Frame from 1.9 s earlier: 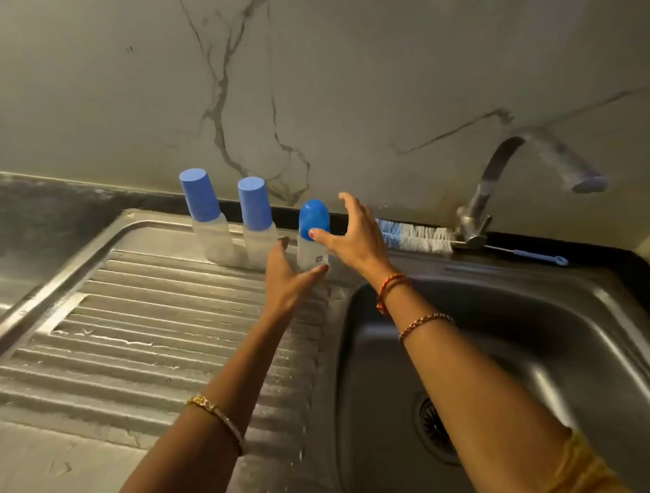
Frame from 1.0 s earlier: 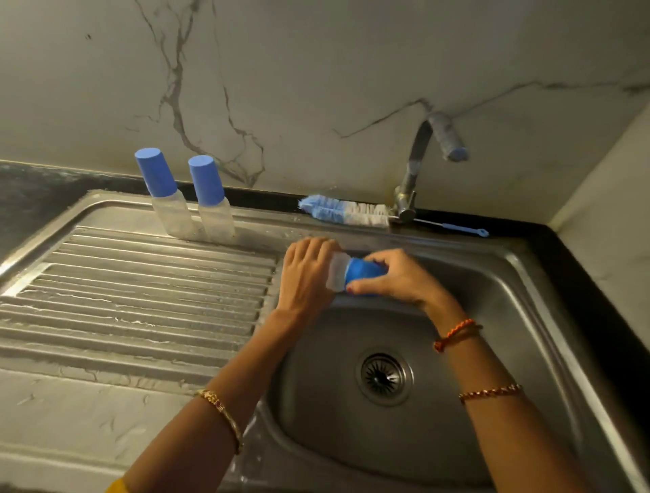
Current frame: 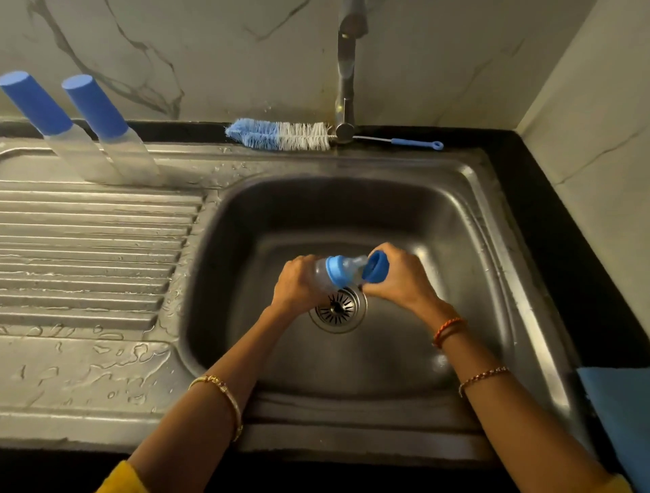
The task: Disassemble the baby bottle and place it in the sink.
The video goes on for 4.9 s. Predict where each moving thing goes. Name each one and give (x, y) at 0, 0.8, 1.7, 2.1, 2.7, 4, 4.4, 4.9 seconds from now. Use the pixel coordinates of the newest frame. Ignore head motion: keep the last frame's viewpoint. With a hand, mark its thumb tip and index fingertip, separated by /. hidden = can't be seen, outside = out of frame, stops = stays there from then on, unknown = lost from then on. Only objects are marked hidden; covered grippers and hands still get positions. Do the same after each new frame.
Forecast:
clear baby bottle body: (317, 275) (323, 278) (329, 280) (324, 289) (345, 300) (328, 285) (320, 277) (279, 299)
blue domed bottle cap: (377, 267) (380, 311) stops
blue screw ring: (338, 271) (344, 280) (347, 290) (345, 292) hidden (356, 283) (354, 300) (357, 279)
clear bottle nipple: (356, 267) (363, 281) hidden hidden hidden hidden (370, 309) (364, 295)
left hand: (334, 289)/(323, 271) (332, 287)/(325, 256) (328, 284)/(334, 271) (324, 283)/(327, 269) (338, 285)/(342, 290) (329, 284)/(330, 257) (325, 286)/(319, 246) (295, 314)/(282, 285)
right hand: (362, 285)/(370, 258) (379, 311)/(391, 264) (333, 308)/(345, 298) (334, 305)/(345, 292) (339, 324)/(339, 314) (338, 309)/(348, 263) (341, 293)/(347, 283) (355, 265)/(357, 266)

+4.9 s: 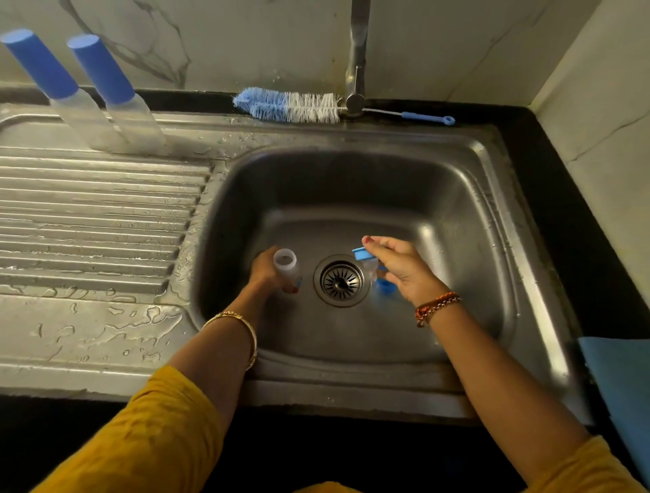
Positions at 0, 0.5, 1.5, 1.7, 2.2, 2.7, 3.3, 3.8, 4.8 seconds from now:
blue screw ring: (364, 253) (370, 241) (367, 228) (367, 226) (364, 239) (365, 241) (361, 230) (366, 234) (368, 309)
clear bottle nipple: (370, 268) (369, 258) (367, 246) (365, 243) (382, 241) (374, 237) (363, 232) (368, 237) (312, 318)
left hand: (301, 287)/(288, 258) (292, 272)/(266, 230) (365, 231)/(369, 228) (364, 228)/(367, 226) (358, 226)/(363, 231) (359, 227)/(366, 234) (364, 229)/(365, 223) (351, 219)/(364, 224) (321, 316)/(314, 305)
right hand: (363, 239)/(364, 241) (371, 225)/(366, 237) (364, 233)/(368, 218) (366, 229)/(369, 218) (370, 239)/(369, 216) (369, 240)/(367, 226) (370, 232)/(356, 221) (366, 235)/(365, 217) (377, 321)/(369, 295)

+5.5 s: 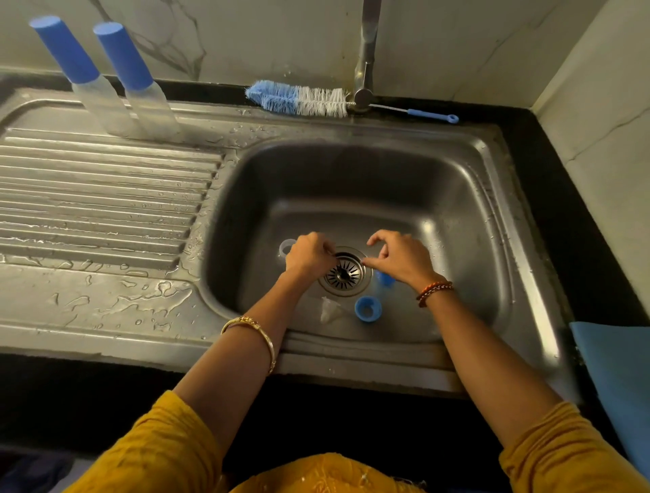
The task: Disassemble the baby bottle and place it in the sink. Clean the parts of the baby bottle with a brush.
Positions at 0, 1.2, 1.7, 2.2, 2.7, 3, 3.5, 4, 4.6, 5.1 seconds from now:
clear baby bottle body: (286, 252) (293, 252) (301, 223) (249, 158) (207, 137) (217, 135) (224, 120) (208, 127) (203, 123) (187, 119)
blue and white bottle brush: (338, 103) (338, 103) (339, 104) (370, 131) (372, 161) (344, 164) (314, 190) (309, 180) (304, 187) (286, 188)
left hand: (332, 257)/(333, 250) (300, 274)/(298, 239) (318, 240)/(304, 218) (282, 183)/(258, 147) (239, 157)/(218, 115) (244, 153)/(232, 110) (246, 149)/(249, 108) (211, 89)/(190, 105) (208, 97)/(210, 113) (182, 59)/(208, 94)
right hand: (360, 260)/(368, 244) (409, 129)/(422, 105) (426, 122)/(418, 117) (485, 178)/(478, 166) (490, 210)/(487, 198) (463, 201)/(457, 190) (398, 246)/(386, 257) (390, 239)/(388, 233) (390, 229)/(386, 231) (355, 239)/(362, 254)

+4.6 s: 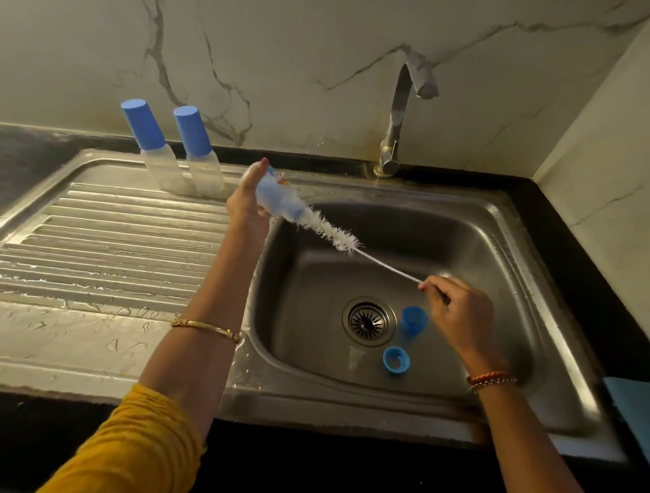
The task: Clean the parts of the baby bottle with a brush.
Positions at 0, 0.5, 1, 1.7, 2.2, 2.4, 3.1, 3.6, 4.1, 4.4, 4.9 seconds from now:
clear baby bottle body: (272, 192) (267, 191) (279, 184) (271, 186) (259, 185) (268, 171) (271, 182) (274, 177) (282, 176) (271, 185) (275, 180)
blue and white bottle brush: (350, 245) (335, 246) (348, 250) (341, 256) (346, 233) (337, 246) (343, 247) (352, 243) (353, 248) (355, 240) (352, 242)
left hand: (271, 169)/(265, 179) (261, 142)/(271, 166) (277, 165)/(285, 160) (286, 172)/(285, 167) (274, 160)/(264, 165) (288, 156)/(279, 153) (283, 168)/(276, 164) (281, 158)/(284, 155) (296, 161)/(282, 160) (284, 151)/(266, 163) (283, 157)/(278, 160)
right hand: (425, 284)/(421, 286) (395, 293)/(401, 307) (401, 306)/(405, 323) (402, 301)/(407, 315) (416, 279)/(410, 289) (394, 300)/(396, 323) (400, 298)/(404, 308) (405, 291)/(411, 312) (399, 300)/(407, 319) (412, 288)/(419, 293) (403, 290)/(409, 311)

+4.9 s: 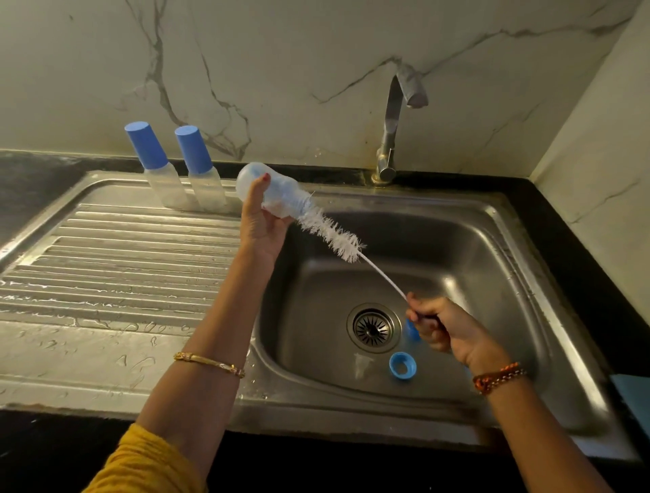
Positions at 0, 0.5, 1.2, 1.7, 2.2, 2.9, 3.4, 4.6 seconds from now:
clear baby bottle body: (274, 192) (276, 201) (276, 214) (311, 219) (332, 338) (350, 310) (368, 322) (368, 322)
blue screw ring: (402, 366) (402, 366) (402, 366) (402, 366) (402, 366) (402, 366) (407, 368) (310, 189)
blue and white bottle brush: (352, 249) (358, 255) (395, 268) (424, 238) (406, 267) (417, 259) (416, 261) (415, 235)
left hand: (280, 171)/(276, 173) (272, 191)/(260, 189) (274, 194)/(260, 212) (320, 193)/(292, 201) (349, 308)/(332, 318) (403, 335)/(399, 316) (408, 380)/(417, 349) (319, 199)/(311, 183)
right hand: (404, 294)/(411, 316) (416, 297)/(421, 320) (462, 298)/(475, 329) (481, 276)/(487, 297) (457, 287)/(463, 307) (460, 282)/(476, 301) (458, 280)/(475, 301) (469, 271)/(472, 284)

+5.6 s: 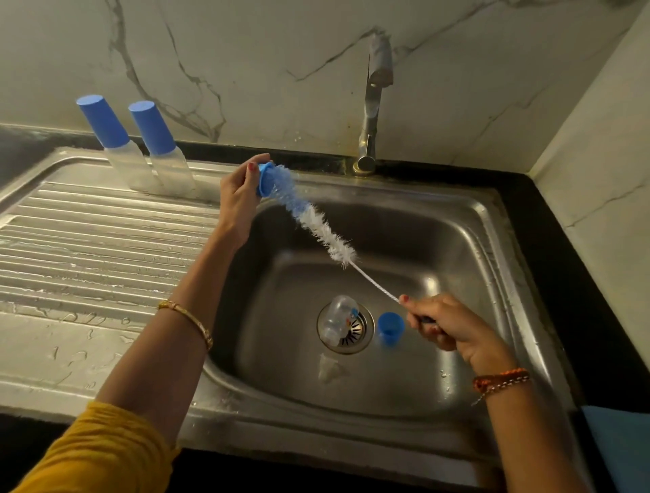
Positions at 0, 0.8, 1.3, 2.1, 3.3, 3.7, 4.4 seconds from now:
blue screw ring: (265, 180) (254, 171) (257, 165) (257, 175) (255, 196) (249, 193) (283, 234)
blue and white bottle brush: (345, 257) (345, 237) (340, 245) (342, 242) (343, 256) (345, 241) (389, 223)
left hand: (255, 168)/(267, 159) (240, 155)/(258, 152) (245, 149)/(262, 146) (247, 156)/(264, 154) (248, 180)/(261, 178) (241, 185)/(250, 177) (282, 204)/(287, 217)
right hand: (396, 291)/(411, 323) (397, 284)/(395, 303) (391, 291)/(394, 312) (389, 283)/(394, 294) (394, 294)/(395, 310) (420, 274)/(445, 307) (450, 277)/(454, 313)

